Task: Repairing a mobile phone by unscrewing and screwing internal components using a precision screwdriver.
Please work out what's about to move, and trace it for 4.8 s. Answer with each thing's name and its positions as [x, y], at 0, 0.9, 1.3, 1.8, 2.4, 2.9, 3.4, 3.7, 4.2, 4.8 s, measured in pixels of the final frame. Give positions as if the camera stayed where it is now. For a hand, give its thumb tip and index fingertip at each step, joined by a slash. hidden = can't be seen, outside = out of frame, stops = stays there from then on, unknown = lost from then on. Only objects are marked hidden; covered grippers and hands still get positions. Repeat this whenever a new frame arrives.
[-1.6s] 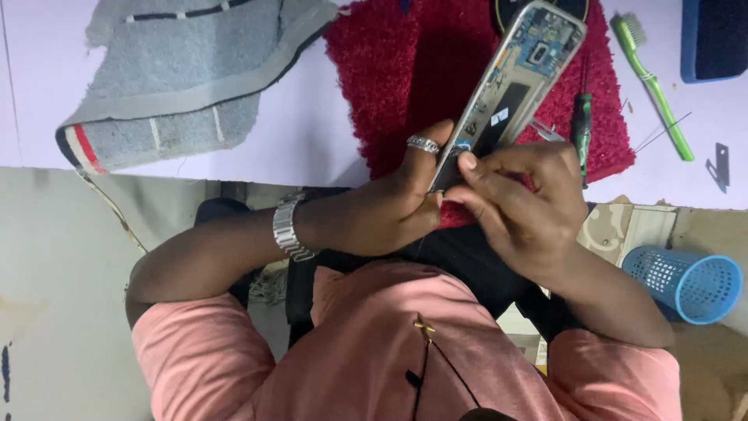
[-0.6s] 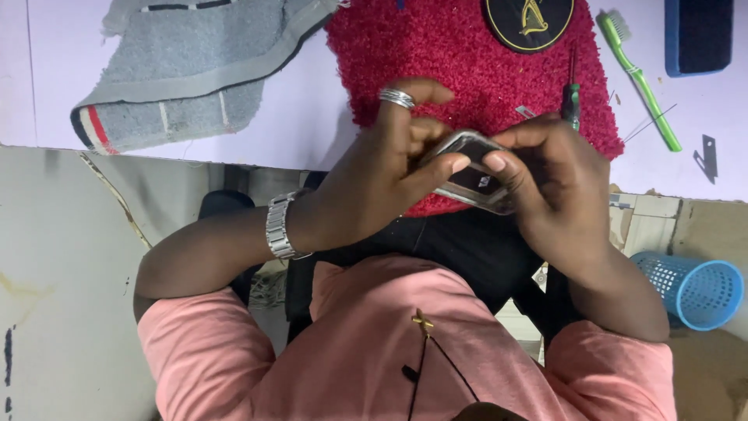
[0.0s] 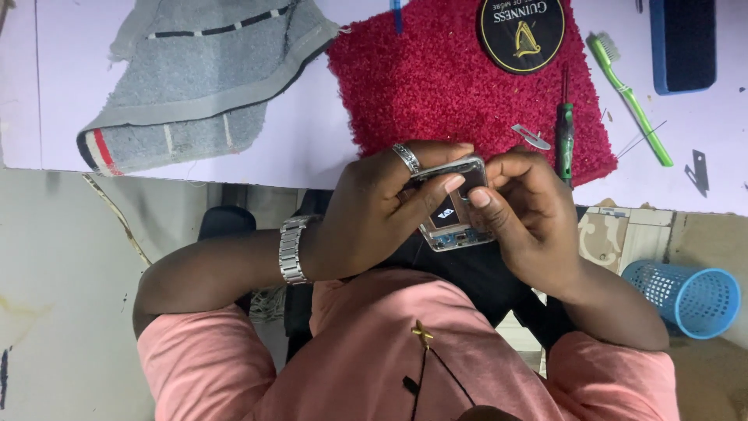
opened smartphone: [453, 206] [452, 208] [459, 208] [450, 196] [451, 185] [457, 189] stops
green precision screwdriver: [565, 131] [565, 131] [565, 131] [565, 131] [565, 131] [565, 131] [570, 125] [630, 150] [579, 150] [551, 181]
left hand: [452, 184]/[464, 152] [455, 197]/[470, 169] [459, 204]/[474, 178] [457, 159]/[466, 134] [458, 150]/[452, 128] [460, 147]/[456, 138] [459, 147]/[431, 150] [457, 148]/[432, 149] stops
right hand: [479, 193]/[485, 180] [479, 188]/[478, 181] [485, 194]/[483, 189] [505, 150]/[476, 145] [463, 157]/[467, 142] [490, 154]/[460, 138] [573, 164]/[565, 157] [637, 150]/[624, 142] [574, 151]/[663, 143] [527, 189]/[601, 188]

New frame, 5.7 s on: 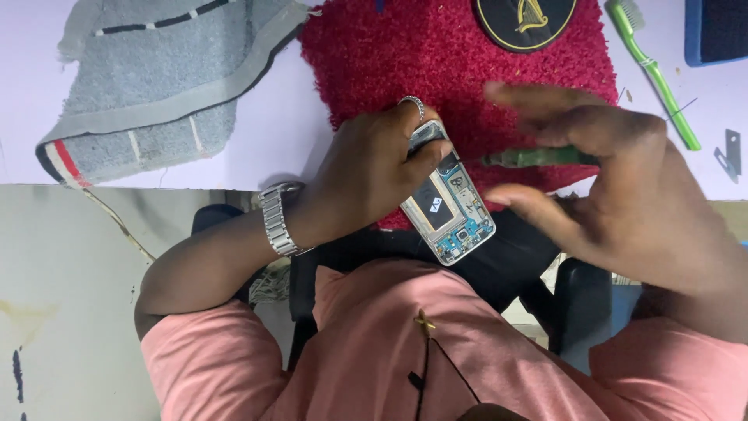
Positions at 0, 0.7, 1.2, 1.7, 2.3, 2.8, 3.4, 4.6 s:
opened smartphone: [444, 194] [445, 192] [441, 194] [444, 194] [490, 179] [415, 60] [413, 47] [419, 51]
green precision screwdriver: [547, 157] [544, 172] [543, 181] [569, 169] [596, 204] [644, 154] [711, 84] [640, 46]
left hand: [443, 145]/[428, 143] [446, 144]/[419, 142] [442, 145]/[416, 144] [447, 144]/[420, 142] [409, 180]/[414, 120] [421, 146]/[403, 81] [430, 128]/[406, 94] [428, 133]/[403, 114]
right hand: [487, 208]/[496, 113] [489, 211]/[507, 157] [473, 194]/[538, 165] [492, 192]/[532, 159] [540, 217]/[571, 138] unknown

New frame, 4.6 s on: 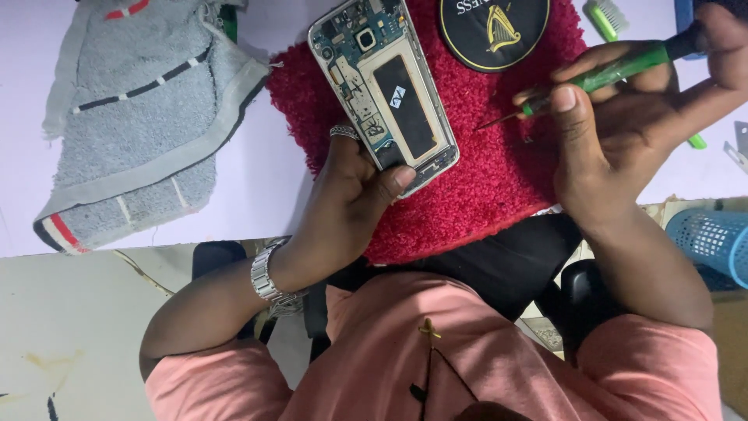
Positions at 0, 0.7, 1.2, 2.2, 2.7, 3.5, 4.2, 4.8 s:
opened smartphone: [383, 94] [387, 101] [404, 165] [406, 165] [406, 164] [404, 161] stops
green precision screwdriver: [602, 77] [603, 86] [618, 108] [590, 131] [601, 147] [550, 227] [516, 262] hidden
left hand: [403, 173]/[377, 154] [412, 181]/[388, 138] [415, 230]/[394, 208] [458, 191]/[438, 136] [458, 190]/[440, 137] [432, 219]/[444, 159] [426, 211]/[437, 174] [429, 209]/[431, 179]
right hand: [560, 77]/[704, 28] [560, 88]/[703, 38] [589, 112]/[722, 49] [565, 134]/[709, 79] [569, 146]/[727, 109] [525, 221]/[644, 217] [517, 275]/[485, 243] [447, 281]/[474, 270]

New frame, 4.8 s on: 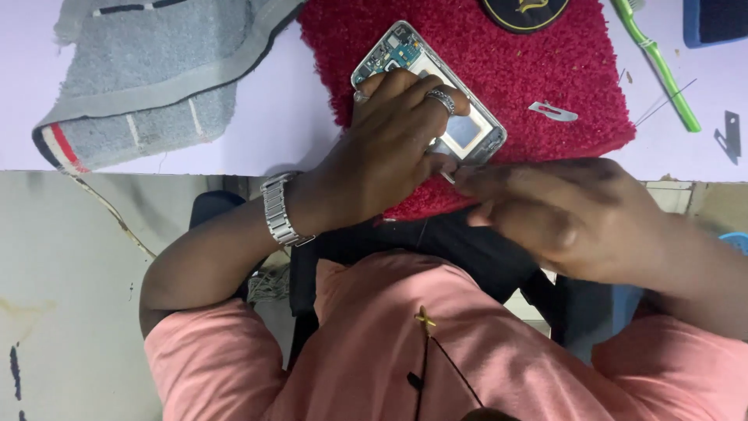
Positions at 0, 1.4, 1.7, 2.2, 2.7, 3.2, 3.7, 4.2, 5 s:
opened smartphone: [429, 101] [426, 109] [411, 110] [416, 111] [411, 115] stops
green precision screwdriver: hidden [742, 31] [725, 12] [702, 22] [686, 76] [582, 121] [576, 119] [579, 135] [545, 150]
left hand: [451, 154]/[459, 119] [455, 217]/[477, 140] [453, 215]/[464, 115] [464, 207]/[470, 102] [443, 219]/[465, 106] [437, 208]/[463, 95] [436, 205]/[464, 92] [438, 204]/[464, 93] [439, 203]/[457, 112]
right hand: [471, 216]/[497, 207] [698, 49]/outside [687, 19]/outside [657, 27]/outside [645, 86]/outside [548, 131]/[664, 84] [543, 128]/[656, 83] [541, 144]/[661, 117] [497, 207]/[489, 174]

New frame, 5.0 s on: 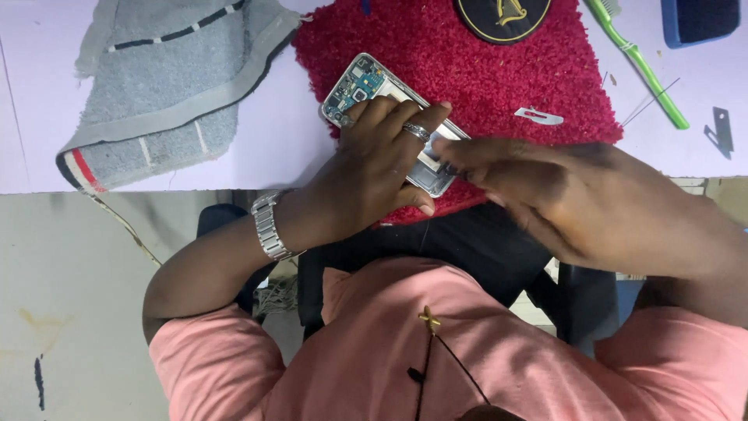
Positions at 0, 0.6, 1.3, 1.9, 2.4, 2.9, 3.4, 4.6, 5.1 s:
green precision screwdriver: [522, 152] [501, 163] [507, 193] [511, 216] [729, 124] [670, 91] [666, 100] hidden hidden
round black Guinness coaster: [503, 5] [503, 5] [503, 5] [503, 5] [503, 5] outside hidden [463, 11] [474, 15]
left hand: [432, 208]/[443, 120] [437, 212]/[447, 110] [438, 212]/[443, 112] [446, 210]/[424, 137] [437, 205]/[447, 113] [515, 24]/outside outside [463, 83]/outside [473, 70]/outside
right hand: [480, 207]/[472, 176] [473, 201]/[482, 138] [489, 201]/[482, 179] [491, 234]/[547, 251] [744, 123]/outside [711, 70]/[726, 57] [712, 74]/[715, 58] unknown

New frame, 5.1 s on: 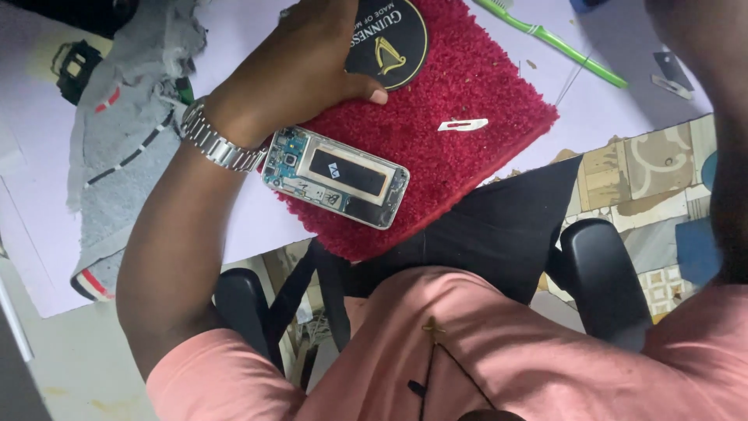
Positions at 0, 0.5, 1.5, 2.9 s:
green precision screwdriver: hidden hidden [595, 67] [561, 106]
left hand: [385, 100]/[376, 2] [430, 179]/[455, 26] [436, 168]/[434, 55] [440, 160]/[437, 79]

